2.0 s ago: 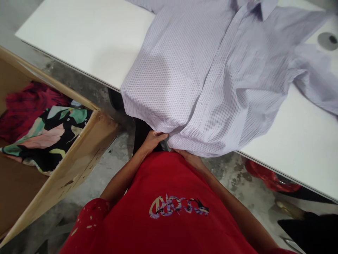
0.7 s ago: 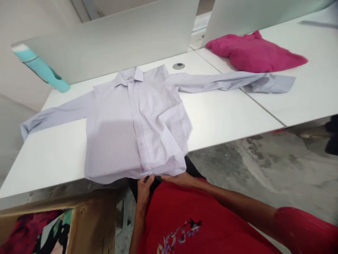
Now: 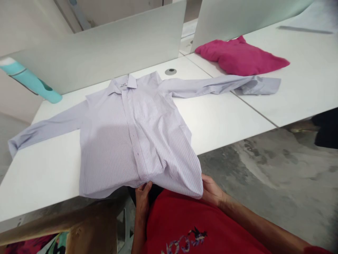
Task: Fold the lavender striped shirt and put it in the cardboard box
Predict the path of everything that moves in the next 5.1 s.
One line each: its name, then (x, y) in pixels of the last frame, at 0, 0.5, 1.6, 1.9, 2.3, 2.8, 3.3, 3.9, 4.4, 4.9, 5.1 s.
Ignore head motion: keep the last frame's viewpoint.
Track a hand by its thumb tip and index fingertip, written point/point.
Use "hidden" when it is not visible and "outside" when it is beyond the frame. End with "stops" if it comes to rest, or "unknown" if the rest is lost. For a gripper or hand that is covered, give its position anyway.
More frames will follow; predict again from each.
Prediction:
left hand: (150, 181)/(152, 179) (149, 179)/(149, 175) (149, 177)/(148, 176) (148, 178)/(145, 174) (146, 178)/(143, 172) (159, 202)/(159, 199) (129, 155)/(131, 145) (128, 154)/(128, 144) (142, 160)/(142, 149) (151, 146)/(144, 131) (151, 146)/(144, 131)
right hand: (189, 176)/(176, 173) (212, 175)/(207, 169) (198, 136)/(201, 136) (186, 133)/(191, 135) (193, 127)/(196, 129) (192, 126)/(191, 121) (189, 134)/(184, 130) (190, 133)/(185, 129) (182, 144)/(173, 134) (181, 137)/(178, 119) (176, 126)/(173, 110)

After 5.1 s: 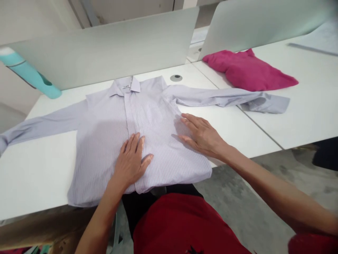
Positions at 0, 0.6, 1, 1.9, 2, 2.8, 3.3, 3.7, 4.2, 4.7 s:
left hand: (149, 155)/(144, 138) (149, 155)/(144, 139) (149, 155)/(144, 139) (151, 156)/(145, 140) (151, 156)/(145, 140) (153, 157)/(146, 141) (154, 157)/(146, 142) (154, 158)/(146, 143) (138, 149)/(135, 135) (134, 123)/(129, 115)
right hand: (177, 137)/(176, 119) (170, 124)/(167, 113) (174, 113)/(172, 104) (201, 107)/(200, 97) (198, 107)/(197, 97) (133, 96)/(132, 96) (127, 94)/(126, 94) (129, 99)/(125, 93) (166, 104)/(162, 100) (196, 109)/(191, 107)

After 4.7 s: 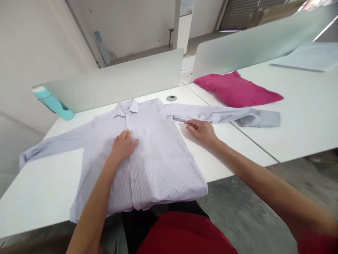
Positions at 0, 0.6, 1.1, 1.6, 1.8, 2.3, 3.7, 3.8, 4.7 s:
lavender striped shirt: (133, 150) (133, 150) (133, 149) (135, 152) (137, 151) (142, 152) (144, 152) (143, 152) (134, 153)
left hand: (135, 139)/(131, 132) (144, 141)/(144, 132) (134, 137)/(135, 132) (132, 136)/(133, 132) (113, 127)/(125, 127) (93, 129)/(111, 127) (104, 146)/(104, 139) (101, 147)/(101, 142) (97, 120)/(96, 119)
right hand: (190, 125)/(186, 123) (282, 120)/(289, 119) (269, 114)/(268, 117) (211, 20)/(208, 14) (119, 48)/(118, 48) (115, 138)/(113, 131) (159, 133)/(157, 133) (156, 135)/(155, 135) (158, 158)/(150, 146)

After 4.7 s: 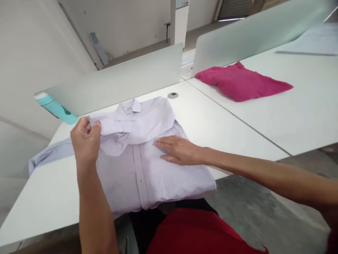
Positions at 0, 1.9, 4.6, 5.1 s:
right hand: (163, 158)/(154, 146) (164, 131)/(168, 121) (170, 105)/(169, 105) (177, 101)/(176, 102)

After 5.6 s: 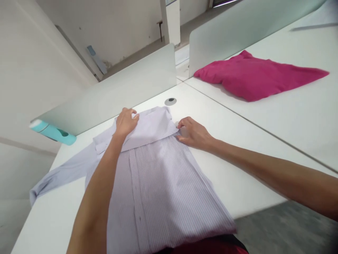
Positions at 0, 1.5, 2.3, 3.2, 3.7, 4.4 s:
left hand: (137, 115)/(137, 114) (166, 103)/(162, 103) (172, 126)/(171, 119) (171, 120)/(174, 123) (164, 124)/(170, 117) (169, 152)/(170, 146)
right hand: (178, 135)/(178, 129) (177, 134)/(178, 138) (187, 120)/(184, 120) (183, 131)/(180, 131) (179, 134)/(179, 134) (177, 133)/(183, 137)

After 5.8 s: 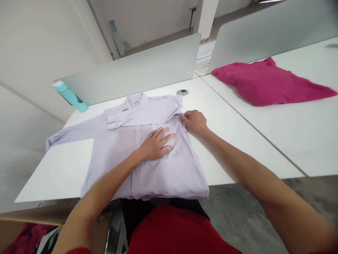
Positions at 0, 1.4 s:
left hand: (171, 148)/(173, 135) (151, 132)/(149, 120)
right hand: (182, 118)/(183, 122) (185, 131)/(187, 133)

